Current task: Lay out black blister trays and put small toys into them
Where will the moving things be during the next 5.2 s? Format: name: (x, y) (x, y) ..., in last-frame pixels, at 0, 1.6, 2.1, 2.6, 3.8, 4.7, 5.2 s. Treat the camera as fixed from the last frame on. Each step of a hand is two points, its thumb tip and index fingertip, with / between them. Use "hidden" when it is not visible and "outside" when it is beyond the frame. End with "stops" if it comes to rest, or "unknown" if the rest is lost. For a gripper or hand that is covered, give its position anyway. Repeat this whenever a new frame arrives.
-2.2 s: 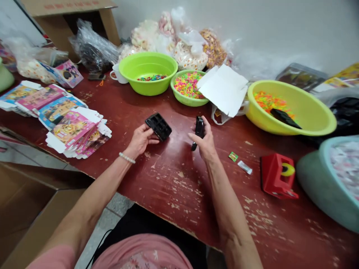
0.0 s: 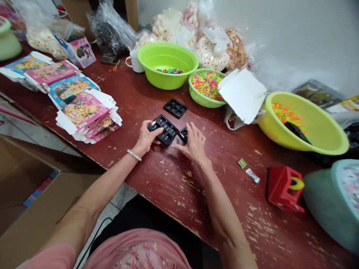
black blister tray: (184, 135) (167, 118) stops
black blister tray: (163, 129) hidden (151, 138) (157, 136) (154, 129) stops
stack of black blister trays: (297, 132) (299, 130) hidden hidden (183, 165) (172, 166) (167, 161)
right hand: (170, 144)/(184, 124) (295, 131)/(310, 130) unknown

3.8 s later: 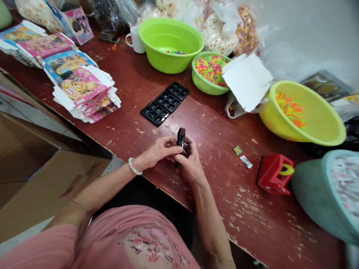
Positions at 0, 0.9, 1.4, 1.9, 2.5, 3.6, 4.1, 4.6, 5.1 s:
black blister tray: hidden hidden hidden (162, 147) (156, 155) (148, 145) (149, 145) (149, 152) (151, 151)
stack of black blister trays: (181, 146) (172, 144) (168, 139) (204, 148) stops
left hand: (184, 149)/(177, 149) (173, 147)/(165, 147) (160, 145)/(154, 147) (156, 150)/(152, 150) (160, 160)/(153, 159) (149, 155)/(142, 148) (148, 158)/(143, 157) (151, 160)/(145, 160) (151, 163)/(147, 154)
right hand: (174, 154)/(183, 135) (172, 152)/(169, 134) (160, 150)/(171, 132) (167, 155)/(187, 131) (155, 168)/(155, 136) (131, 167)/(156, 125) (137, 162)/(155, 127) (156, 162)/(144, 142) (151, 164)/(143, 143)

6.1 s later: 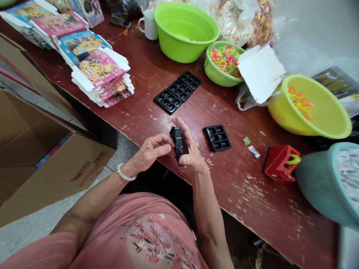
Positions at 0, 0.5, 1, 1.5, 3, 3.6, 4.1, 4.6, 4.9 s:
black blister tray: (177, 143) (175, 152) (176, 156) (171, 156) (156, 129) (159, 116) stops
black blister tray: hidden hidden hidden hidden (193, 152) (185, 151) (142, 134) (148, 131) (143, 130)
stack of black blister trays: (217, 138) (217, 138) (217, 138) (217, 138) (217, 138) (217, 138) (217, 138) (214, 135) (200, 139)
left hand: (175, 149)/(173, 150) (177, 150)/(169, 147) (178, 153)/(172, 149) (174, 152)/(168, 151) (145, 127)/(142, 117) (149, 121)/(155, 120) (127, 111)/(128, 102) (148, 126)/(148, 115) (167, 136)/(164, 131)
right hand: (176, 162)/(174, 118) (181, 167)/(167, 122) (187, 163)/(174, 122) (169, 158)/(170, 124) (190, 161)/(196, 139) (172, 158)/(185, 148) (140, 146)/(140, 126) (205, 139)/(226, 129) (187, 150)/(209, 129)

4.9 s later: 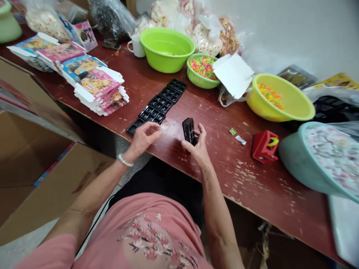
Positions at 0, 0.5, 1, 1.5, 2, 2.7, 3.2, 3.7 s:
stack of black blister trays: (189, 132) (188, 137) (203, 139) (212, 143) (213, 140) (235, 134) (220, 135) (213, 138)
left hand: (161, 132)/(158, 129) (188, 140)/(179, 140) (200, 142)/(190, 141) (207, 145)/(195, 144) (204, 146)/(201, 142) (199, 102)/(193, 102) (215, 135)/(205, 134) (207, 144)/(204, 141)
right hand: (180, 142)/(197, 124) (181, 147)/(185, 126) (192, 147)/(194, 127) unknown

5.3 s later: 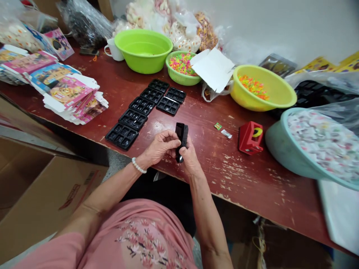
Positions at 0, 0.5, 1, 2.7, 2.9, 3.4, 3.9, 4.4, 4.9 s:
black blister tray: hidden hidden hidden hidden (163, 143) (152, 135) stops
stack of black blister trays: (181, 140) (181, 136) (197, 136) (169, 139) (171, 138) (168, 148) (171, 152) (172, 152) (176, 150)
left hand: (183, 141)/(175, 140) (183, 145)/(178, 145) (163, 122)/(158, 124) (172, 147)/(165, 142) (165, 143)/(157, 145) (159, 153)/(155, 156) (172, 162)/(164, 159) (171, 156)/(167, 152) (173, 160)/(170, 159)
right hand: (179, 146)/(177, 130) (170, 146)/(180, 126) (187, 138)/(198, 124) unknown

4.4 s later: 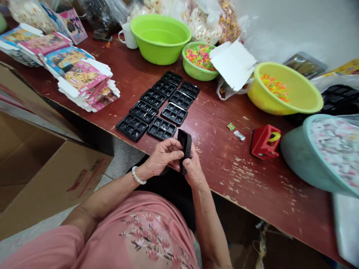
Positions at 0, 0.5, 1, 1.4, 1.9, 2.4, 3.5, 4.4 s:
black blister tray: hidden hidden (172, 153) (167, 152) (169, 151) (171, 149) (154, 147) (155, 145)
stack of black blister trays: (185, 149) (188, 147) (207, 151) (210, 146) (213, 149) stops
left hand: (186, 153)/(180, 149) (186, 157)/(183, 156) (168, 159)/(164, 161) (161, 156)/(157, 157) (170, 159)/(162, 160) (171, 160)/(167, 157) (152, 155)/(148, 161) (152, 153)/(151, 161)
right hand: (179, 156)/(181, 137) (176, 159)/(187, 137) (198, 154)/(205, 140) (187, 151)/(208, 138) (166, 173)/(168, 138) (162, 167)/(168, 140) (198, 110)/(206, 95) (194, 131)/(203, 116)

